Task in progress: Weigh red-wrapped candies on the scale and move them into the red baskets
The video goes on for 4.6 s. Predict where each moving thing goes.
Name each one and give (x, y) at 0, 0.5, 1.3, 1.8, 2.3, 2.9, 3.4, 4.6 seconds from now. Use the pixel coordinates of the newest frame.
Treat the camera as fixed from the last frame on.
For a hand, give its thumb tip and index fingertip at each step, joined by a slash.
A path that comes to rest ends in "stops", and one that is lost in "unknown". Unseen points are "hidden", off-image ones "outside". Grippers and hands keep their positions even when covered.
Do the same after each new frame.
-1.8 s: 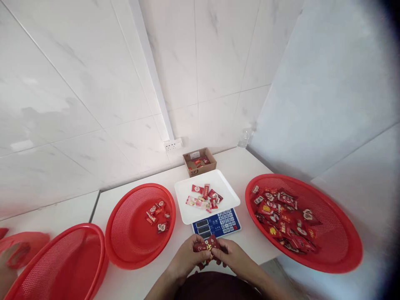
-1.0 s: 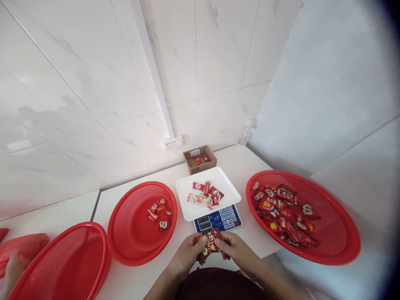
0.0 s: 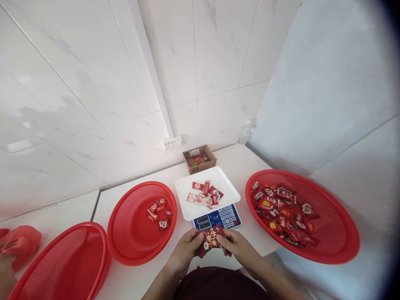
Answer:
dark red packet with gold lettering: (211, 239) (210, 240) (209, 248) (209, 247) (208, 247) (208, 245) (209, 242) (225, 223)
left hand: (205, 232)/(205, 240) (204, 232)/(205, 241) (216, 254)/(216, 247) (215, 252)/(215, 247) (215, 253)/(215, 246) (213, 246)/(210, 240) (216, 244)/(212, 239) (195, 217)/(197, 211)
right hand: (215, 234)/(217, 244) (215, 235)/(215, 244) (211, 250)/(211, 255) (212, 248)/(210, 253) (212, 249)/(211, 254) (212, 242)/(214, 250) (213, 240)/(216, 245) (231, 219)/(235, 227)

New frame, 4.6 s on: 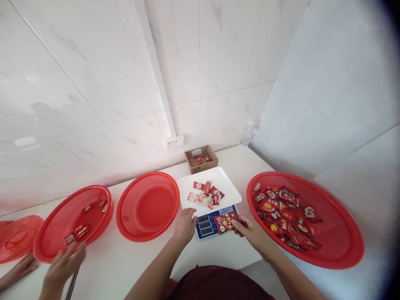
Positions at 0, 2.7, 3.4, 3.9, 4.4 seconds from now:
dark red packet with gold lettering: (226, 223) (261, 207) (259, 207) stops
pink and cream wrapped candies: (200, 199) (169, 204) stops
red candy with round white emblem: (199, 185) (199, 185) (200, 185) (168, 192) (159, 199)
left hand: (195, 216)/(197, 211) (167, 198)/(166, 195) (197, 191)/(202, 186) (172, 193)/(170, 192) unknown
right hand: (231, 219)/(235, 228) (265, 212)/(265, 219) stops

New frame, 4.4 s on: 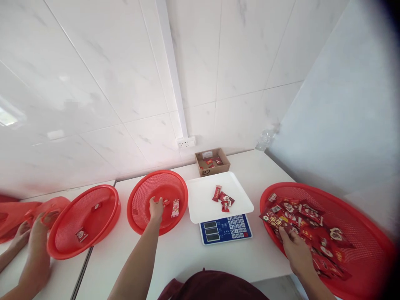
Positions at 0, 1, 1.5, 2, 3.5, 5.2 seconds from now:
dark red packet with gold lettering: (273, 220) (272, 219) (271, 219) (272, 219) (272, 220) (256, 209)
narrow red candy: (217, 193) (203, 197) (160, 202) hidden hidden hidden
small red and white candy: (225, 207) (225, 207) (225, 207) (225, 207) (163, 202) hidden
right hand: (279, 227)/(279, 234) (279, 227)/(279, 234) (279, 227)/(278, 232) (279, 227)/(278, 230) (278, 227)/(278, 230) (265, 218)/(264, 223)

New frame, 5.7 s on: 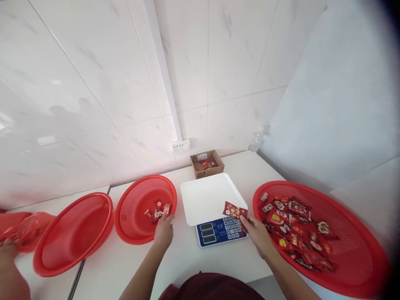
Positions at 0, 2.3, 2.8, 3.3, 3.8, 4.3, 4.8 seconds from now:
dark red packet with gold lettering: (235, 212) (202, 196) stops
red cartoon packet with yellow patch: hidden hidden (242, 219) (205, 223) (189, 226) (185, 232) (189, 232)
dark red packet with checkered edge: hidden hidden (264, 235) (222, 235) (199, 236) (194, 242) (198, 244)
flat bright red packet: hidden hidden hidden (233, 223) (223, 211) (217, 198) (217, 198)
red candy bar with pale lettering: hidden hidden hidden hidden (226, 206) (226, 207) (209, 208)
left hand: (170, 224)/(176, 216) (212, 228)/(211, 229) (223, 227)/(225, 223) (202, 216)/(217, 222) (185, 221)/(196, 223) (181, 225)/(191, 228) (186, 226)/(196, 229)

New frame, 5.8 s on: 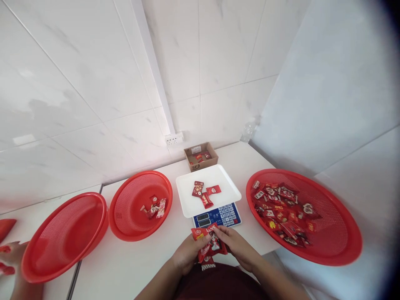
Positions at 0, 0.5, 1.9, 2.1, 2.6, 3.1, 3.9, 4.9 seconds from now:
red cartoon packet with yellow patch: (209, 240) (211, 239) (209, 182) stops
dark red packet with checkered edge: (207, 260) (202, 257) (194, 248) (197, 246) (194, 248) (191, 248) (193, 247) (207, 249)
flat bright red packet: (213, 190) (213, 190) (213, 190) (213, 190) (213, 190) (215, 192) (216, 191) (216, 238)
left hand: (210, 233)/(216, 233) (202, 226)/(210, 229) (194, 239)/(192, 230) (196, 239)/(195, 229) (196, 236)/(193, 229) (194, 233)/(190, 229) (195, 232)/(192, 229) (211, 229)/(210, 237)
right hand: (215, 227)/(212, 235) (215, 225)/(214, 234) (249, 218)/(247, 217) (245, 220)/(243, 218) (225, 203)/(221, 199) (221, 197)/(219, 196) (221, 194)/(221, 190) (240, 225)/(237, 226)

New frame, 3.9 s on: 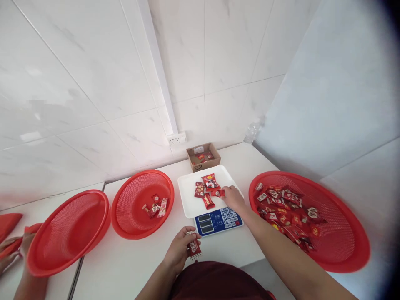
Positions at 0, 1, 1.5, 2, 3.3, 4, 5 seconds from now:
dark red packet with checkered edge: (194, 247) (208, 250) (198, 246) (199, 243) (192, 247) (186, 240) (195, 247)
flat bright red packet: (218, 193) (217, 239) (209, 233) (209, 229) (200, 233) (191, 226) (205, 236)
left hand: (197, 233)/(193, 230) (213, 230)/(211, 238) (204, 225)/(202, 230) (205, 223)/(202, 228) (196, 226)/(194, 231) (186, 219)/(188, 226) (199, 225)/(199, 232)
right hand: (222, 195)/(222, 191) (241, 227)/(239, 228) (280, 217)/(284, 216) (288, 211)/(290, 210) (224, 194)/(222, 188) (238, 223)/(235, 220) (227, 208)/(223, 202)

